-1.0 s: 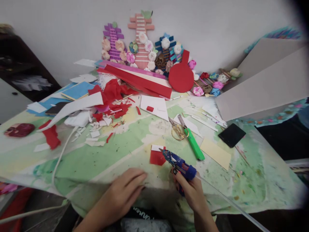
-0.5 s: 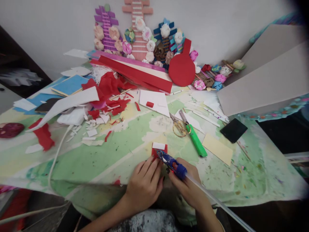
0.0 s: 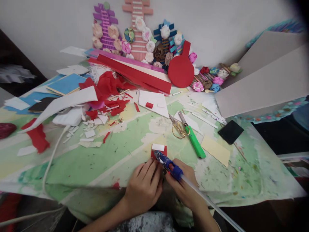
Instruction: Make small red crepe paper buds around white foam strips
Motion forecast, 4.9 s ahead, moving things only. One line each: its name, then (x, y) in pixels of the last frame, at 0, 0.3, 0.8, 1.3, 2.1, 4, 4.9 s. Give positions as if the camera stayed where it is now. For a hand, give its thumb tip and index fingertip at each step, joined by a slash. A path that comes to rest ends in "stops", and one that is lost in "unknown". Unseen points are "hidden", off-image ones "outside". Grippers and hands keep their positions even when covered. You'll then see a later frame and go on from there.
blue hot glue gun: (170, 167) (170, 167) (173, 169) (177, 170) (182, 171) (250, 164) (252, 171)
left hand: (160, 178)/(162, 167) (160, 178)/(162, 167) (161, 178)/(162, 166) (160, 178)/(162, 166) (160, 177)/(163, 165) (154, 141)/(156, 141) (156, 144)/(157, 143)
right hand: (167, 171)/(171, 176) (167, 172)/(171, 177) (170, 173)/(173, 177) (175, 175)/(176, 179) (179, 175)/(182, 182) (233, 156)/(238, 148) (163, 147)/(161, 147)

